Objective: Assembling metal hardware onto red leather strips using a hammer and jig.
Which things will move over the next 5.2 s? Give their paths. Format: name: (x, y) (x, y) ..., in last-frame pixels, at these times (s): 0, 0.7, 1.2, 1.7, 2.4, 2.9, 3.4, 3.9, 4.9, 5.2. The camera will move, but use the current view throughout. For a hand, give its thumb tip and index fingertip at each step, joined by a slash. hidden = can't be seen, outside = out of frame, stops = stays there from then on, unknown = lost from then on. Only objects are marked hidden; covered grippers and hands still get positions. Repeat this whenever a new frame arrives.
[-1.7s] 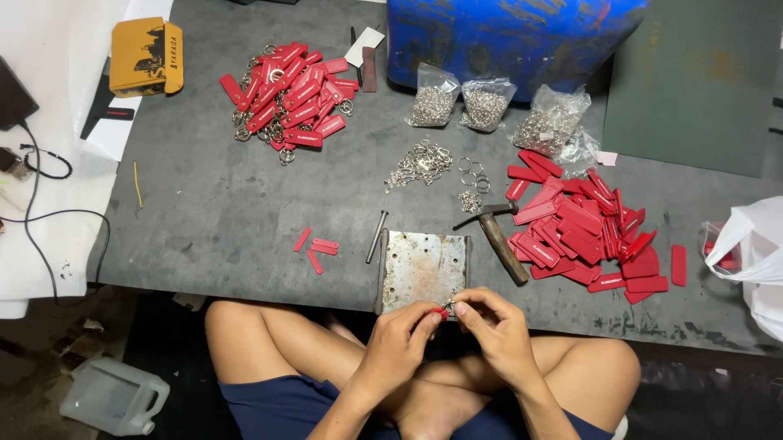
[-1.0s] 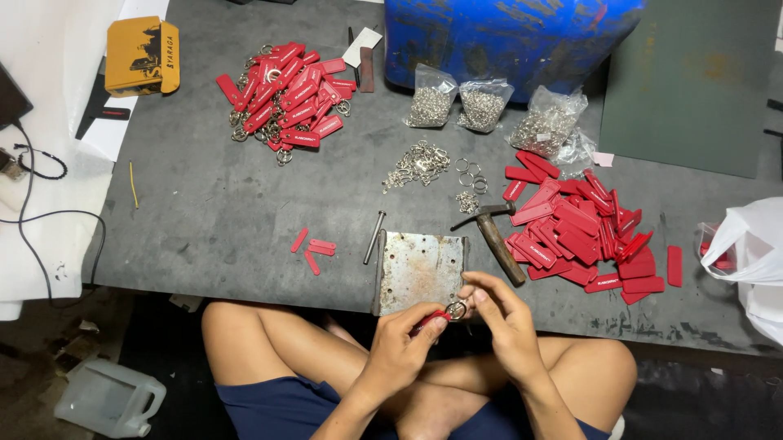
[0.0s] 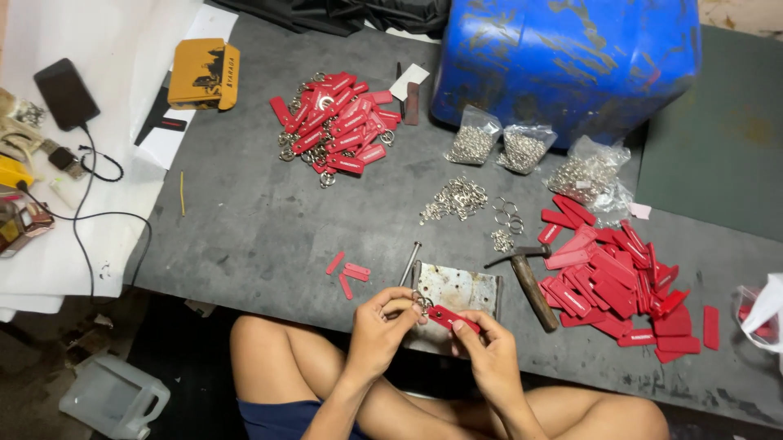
wide red leather tag: hidden hidden hidden hidden (536, 301) (424, 305) (352, 302) (348, 280) (355, 270) (385, 291)
narrow red leather strip: (357, 269) (357, 269) (357, 269) (357, 269) (357, 269) (357, 269) (364, 256) (384, 263) (401, 263) (416, 287)
narrow red leather strip: (355, 275) (355, 275) (355, 275) (355, 275) (355, 275) (355, 275) (362, 262) (384, 268) (361, 262) (356, 271)
left hand: (417, 314)/(418, 300) (316, 152)/(290, 138) (388, 271)/(395, 261) (471, 321)/(480, 310) (464, 309)/(471, 304) (417, 304)/(424, 302) (347, 305)/(354, 291) (358, 270)/(367, 270) (359, 270)/(350, 246) (405, 286)/(406, 285)
right hand: (459, 327)/(451, 321) (374, 123)/(395, 110) (455, 287)/(456, 276) (516, 343)/(512, 330) (540, 312)/(546, 306) (455, 313)/(452, 311) (375, 259)/(377, 254) (396, 267)/(397, 263) (409, 270)/(409, 260) (424, 289)/(423, 280)

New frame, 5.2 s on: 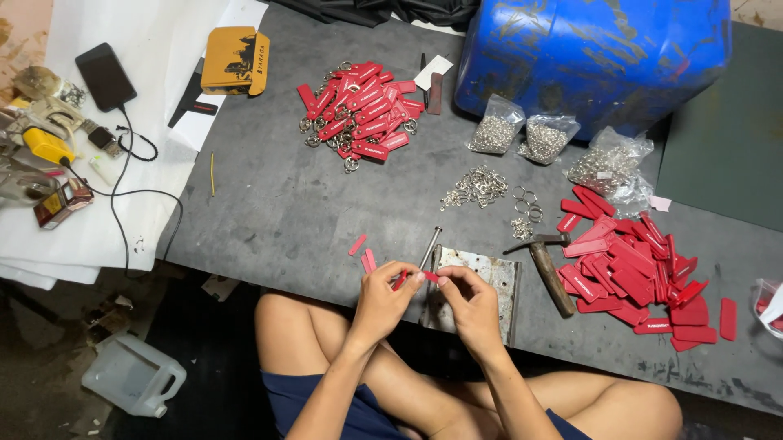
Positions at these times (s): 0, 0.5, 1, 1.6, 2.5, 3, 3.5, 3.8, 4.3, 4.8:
wide red leather tag: (399, 281) (441, 317) (448, 325) (445, 325) (448, 331) (452, 339) (454, 343) (450, 339) (460, 343) (457, 341)
narrow red leather strip: (431, 277) (470, 320) (480, 328) (478, 330) (480, 333) (482, 340) (482, 340) (479, 335) (488, 345) (485, 340)
left hand: (419, 277)/(420, 276) (463, 324)/(468, 324) (470, 328)/(476, 328) (457, 321)/(462, 322) (472, 333)/(479, 336) (471, 339)/(476, 337) (475, 341)/(480, 338) (471, 336)/(475, 335) (484, 343)/(480, 344) (479, 340)/(479, 339)
right hand: (438, 281)/(436, 272) (476, 320)/(478, 314) (490, 336)/(485, 329) (505, 337)/(488, 331) (488, 337)/(486, 332) (490, 344)/(488, 337) (486, 346)/(485, 338) (486, 340)/(480, 333) (493, 347)/(487, 348) (489, 345)/(488, 337)

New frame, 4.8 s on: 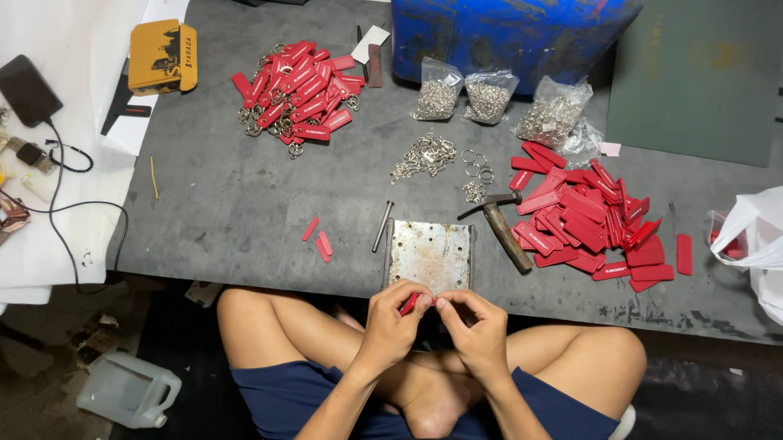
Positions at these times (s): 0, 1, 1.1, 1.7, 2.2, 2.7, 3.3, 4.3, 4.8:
wide red leather tag: (407, 306) (404, 304) (402, 301) (413, 294) (426, 304) (418, 310) (416, 309) (407, 273) (411, 267)
narrow red leather strip: (434, 301) (434, 297) (432, 294) (448, 297) (437, 299) (436, 302) (435, 300) (423, 256) (429, 253)
left hand: (428, 301)/(429, 301) (426, 299)/(425, 302) (423, 297)/(424, 299) (411, 299)/(424, 286) (421, 307)/(429, 299) (423, 309)/(430, 303) (421, 309)/(428, 305) (412, 276)/(415, 267) (416, 267)/(418, 257)
right hand: (441, 306)/(440, 299) (460, 310)/(445, 303) (446, 308)/(445, 308) (462, 298)/(462, 295) (449, 302)/(448, 298) (449, 302)/(450, 299) (449, 296)/(445, 294) (433, 272)/(428, 268) unknown

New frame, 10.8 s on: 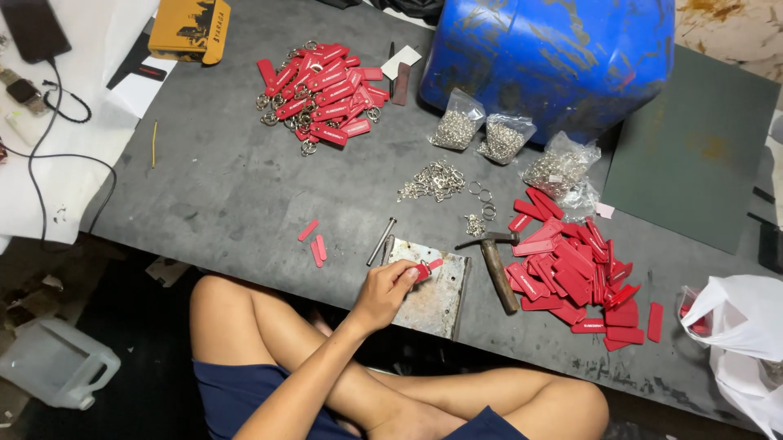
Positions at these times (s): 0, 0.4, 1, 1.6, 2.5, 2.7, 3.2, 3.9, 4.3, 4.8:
wide red leather tag: (417, 274) (417, 272) (413, 277) (418, 277) (424, 289) (428, 297) (429, 310) stops
narrow red leather strip: (434, 264) (433, 264) (435, 268) (433, 269) (441, 283) (446, 291) (436, 307) (433, 307) stops
metal key ring: (425, 266) (425, 268) (427, 271) (424, 271) (433, 285) (438, 294) hidden hidden hidden hidden
small metal clasp: hidden hidden hidden (457, 252) hidden hidden (453, 307) stops
left hand: (412, 270)/(422, 278) (413, 272)/(420, 275) (415, 276)/(421, 277) (412, 277)/(418, 277) (419, 288)/(426, 298) (423, 296)/(429, 301) (428, 309)/(426, 319) (426, 310)/(426, 319) (426, 309)/(426, 319) (421, 306)/(419, 312)

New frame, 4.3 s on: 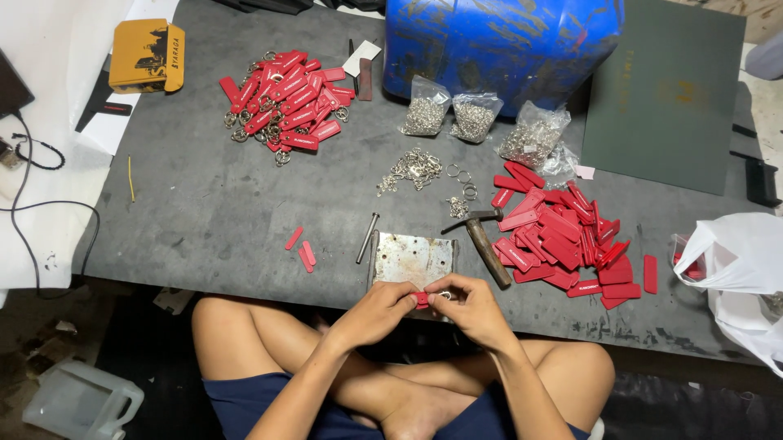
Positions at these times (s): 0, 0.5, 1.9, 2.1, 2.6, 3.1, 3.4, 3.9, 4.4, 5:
wide red leather tag: (417, 299) (416, 297) (408, 293) (409, 291) (407, 291) (410, 288) stops
narrow red leather strip: (423, 297) (422, 295) (419, 291) (419, 289) stops
left hand: (416, 296)/(419, 306) (412, 294)/(413, 301) (408, 290)/(392, 289) (406, 290)/(392, 290) (408, 289)/(393, 289) (409, 286)/(397, 286) stops
right hand: (429, 302)/(428, 290) (429, 299)/(427, 288) (407, 207)/(406, 204) (400, 197)/(398, 192) (402, 202)/(405, 203) (423, 286)/(421, 284) (420, 280)/(421, 280) (418, 282)/(422, 282) (425, 283)/(432, 284) (425, 292)/(425, 280)

